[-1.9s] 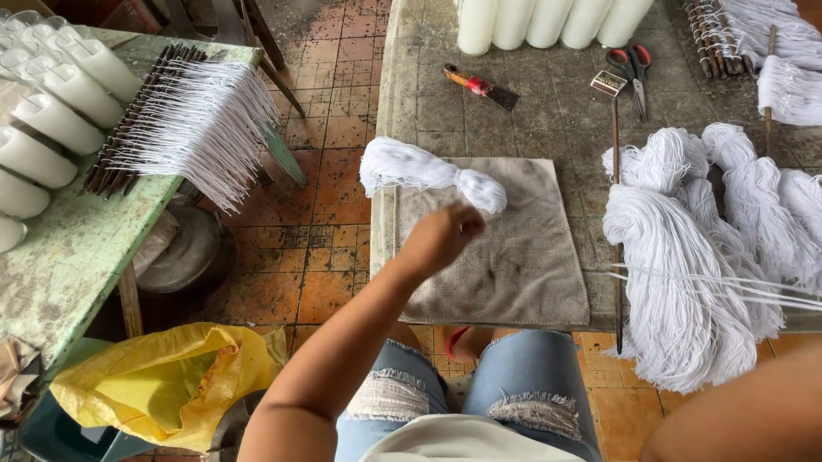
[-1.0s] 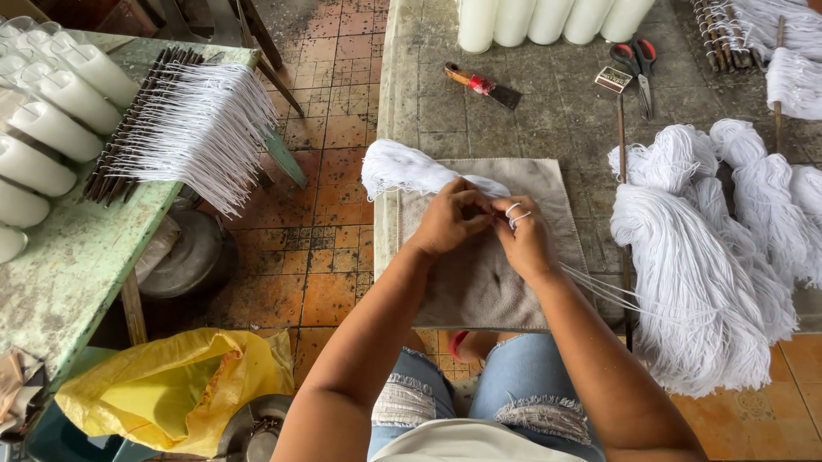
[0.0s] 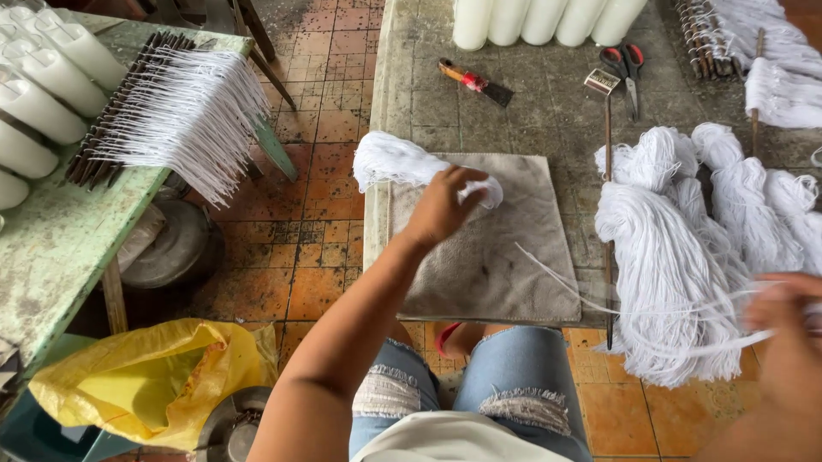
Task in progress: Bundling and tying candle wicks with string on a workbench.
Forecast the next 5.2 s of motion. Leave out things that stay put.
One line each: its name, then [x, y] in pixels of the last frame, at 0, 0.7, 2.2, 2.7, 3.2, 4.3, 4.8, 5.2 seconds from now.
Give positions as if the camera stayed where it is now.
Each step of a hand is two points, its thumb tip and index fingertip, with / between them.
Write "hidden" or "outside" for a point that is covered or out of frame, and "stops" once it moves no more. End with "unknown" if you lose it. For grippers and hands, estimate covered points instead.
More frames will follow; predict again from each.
bunch of looped white wick strands: [700, 344] [646, 342] [709, 318] [572, 292] [528, 290] [550, 272] [554, 285] [580, 278]
left hand: [489, 194]/[494, 183] [406, 220]/[403, 235] [435, 245]/[432, 239] [533, 275]/[539, 250] [522, 274]/[524, 267] [516, 253]/[512, 246] [537, 260]/[536, 257] [477, 232]/[478, 232]
right hand: [755, 296]/[751, 293] [675, 295]/[669, 297] [815, 291]/[812, 297] [517, 273]/[550, 231] [528, 257]/[506, 260] [554, 245]/[545, 248] [533, 322]/[536, 269] unknown

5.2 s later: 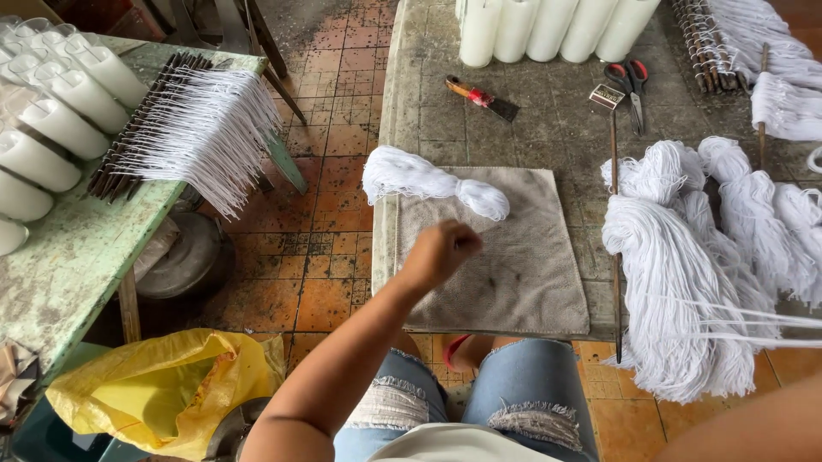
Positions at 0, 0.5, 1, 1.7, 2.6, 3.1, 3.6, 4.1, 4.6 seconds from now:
bunch of looped white wick strands: [579, 294] [603, 288] [587, 281] [587, 282] [626, 295] [640, 315] [621, 350] stops
left hand: [478, 247]/[479, 247] [473, 201]/[476, 195] [477, 202]/[477, 202] [478, 205]/[477, 203] [473, 198]/[479, 192] [611, 310]/[629, 257] [446, 236]/[442, 246] [460, 249]/[458, 249] [429, 257]/[427, 256]

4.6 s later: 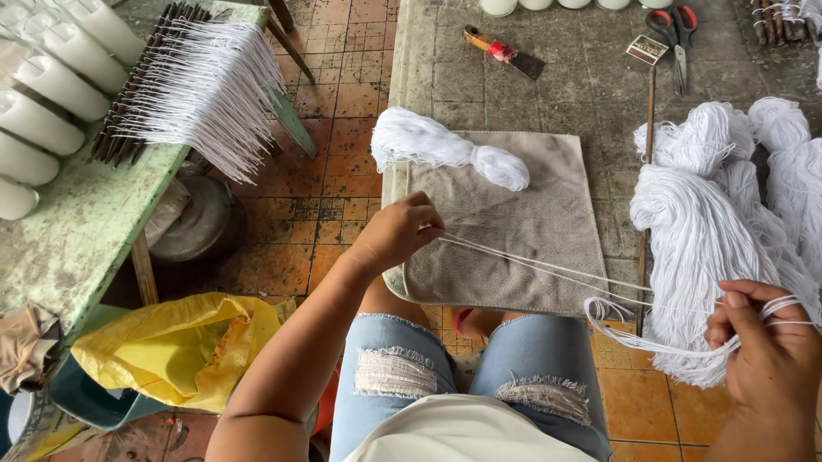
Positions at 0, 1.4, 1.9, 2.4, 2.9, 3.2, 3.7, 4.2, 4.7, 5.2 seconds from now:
bunch of looped white wick strands: [649, 344] [606, 271] [539, 279] [555, 269] [550, 265] [531, 277] [561, 264] [551, 201] [544, 162] [543, 164]
left hand: [442, 231]/[439, 230] [541, 257]/[538, 248] [519, 230]/[518, 225] [521, 239]/[519, 235] [523, 237]/[522, 233] [530, 236]/[530, 232] [556, 264]/[562, 270] [497, 187]/[500, 188] [493, 162]/[491, 155] [495, 160]/[493, 155]
right hand: [732, 296]/[728, 288] [552, 252]/[581, 214] [531, 243]/[529, 236] [534, 232]/[542, 228] [577, 226]/[567, 242] [529, 296]/[516, 286] [545, 249]/[605, 159] [764, 138]/[764, 123] [510, 163]/[513, 159] [514, 161]/[513, 163]

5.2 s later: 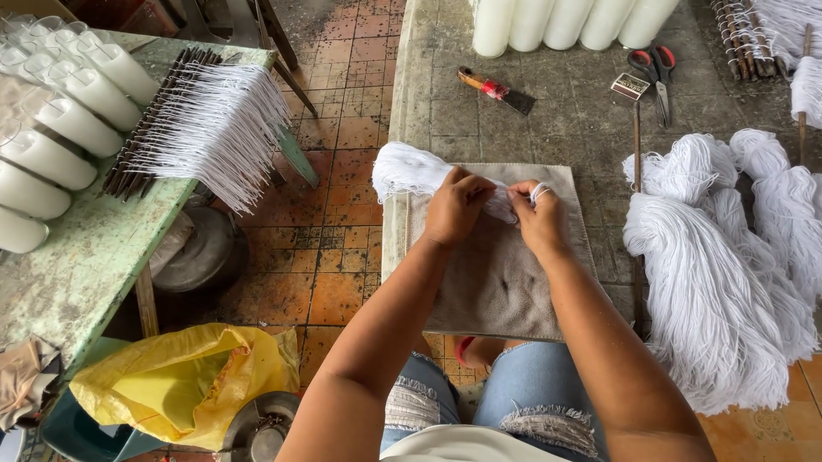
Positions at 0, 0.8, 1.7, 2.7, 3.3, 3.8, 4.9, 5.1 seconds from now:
bunch of looped white wick strands: [539, 194] [728, 268] [611, 271] [638, 275] [649, 270] [615, 218] [545, 219] [551, 216]
left hand: [493, 191]/[491, 186] [501, 197]/[496, 181] [436, 230]/[431, 241] [429, 233]/[424, 232] [424, 236]/[420, 237] [485, 221]/[488, 204] [504, 207]/[499, 207] [499, 212]/[500, 208]
right hand: [511, 192]/[510, 193] [747, 204]/[725, 219] [635, 231]/[639, 236] [700, 209]/[705, 193] [733, 211]/[736, 180] [565, 210]/[572, 187] [510, 214]/[510, 214] [515, 212]/[514, 212]

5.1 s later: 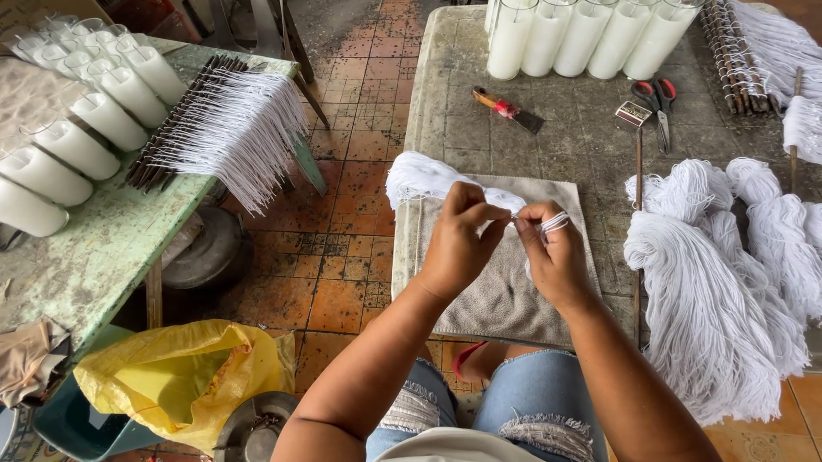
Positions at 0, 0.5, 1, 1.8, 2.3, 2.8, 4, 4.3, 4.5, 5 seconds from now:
bunch of looped white wick strands: [552, 225] [559, 229] [522, 244] [667, 223] [573, 225] [629, 211] [726, 269] [673, 265] [691, 258] [732, 269]
left hand: [504, 219]/[505, 214] [515, 224]/[511, 223] [520, 222]/[517, 217] [477, 216]/[481, 214] [474, 208]/[478, 190] [564, 210]/[569, 188] [452, 235]/[448, 235] [435, 245]/[430, 246] [434, 247]/[429, 246] [436, 242]/[433, 237]
right hand: [518, 219]/[517, 220] [521, 219]/[523, 221] [512, 260]/[509, 264] [713, 147]/[725, 169] [569, 174]/[576, 172] [609, 215]/[604, 216] [683, 255]/[683, 253] [640, 259]/[638, 261] [651, 255]/[655, 259] [754, 227]/[764, 222]

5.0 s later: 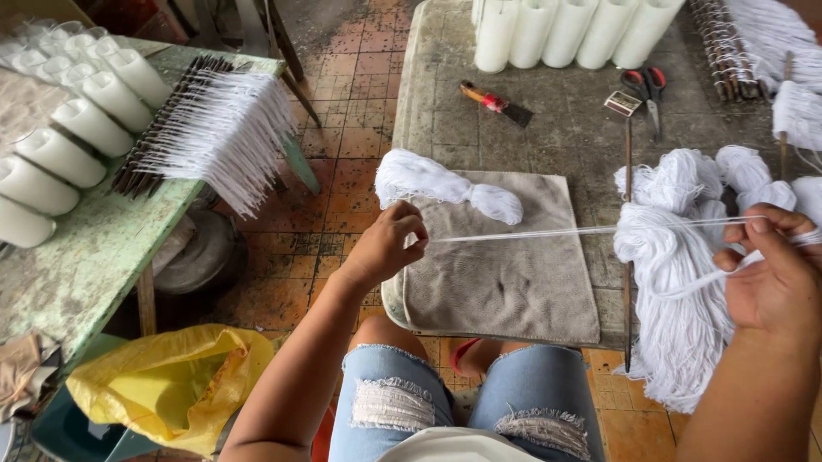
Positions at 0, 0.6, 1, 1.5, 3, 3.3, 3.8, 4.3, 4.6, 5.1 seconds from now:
bunch of looped white wick strands: [726, 267] [579, 225] [576, 225] [538, 249] [546, 229] [574, 193] [632, 187] [646, 181] [529, 181] [549, 257]
left hand: [424, 245]/[421, 239] [524, 211]/[530, 201] [523, 225]/[519, 225] [531, 241]/[533, 236] [529, 203]/[530, 204] [558, 215]/[561, 220] [526, 203]/[533, 188] [595, 230]/[615, 209] [726, 428]/[778, 374] [566, 241]/[566, 196]
right hand: [748, 222]/[757, 216] [534, 227]/[534, 222] [530, 220]/[528, 209] [521, 219]/[520, 210] [539, 231]/[533, 244] [562, 213]/[549, 139] outside/[734, 94] [737, 158]/[650, 112] [507, 191]/[510, 155] [514, 223]/[523, 193]

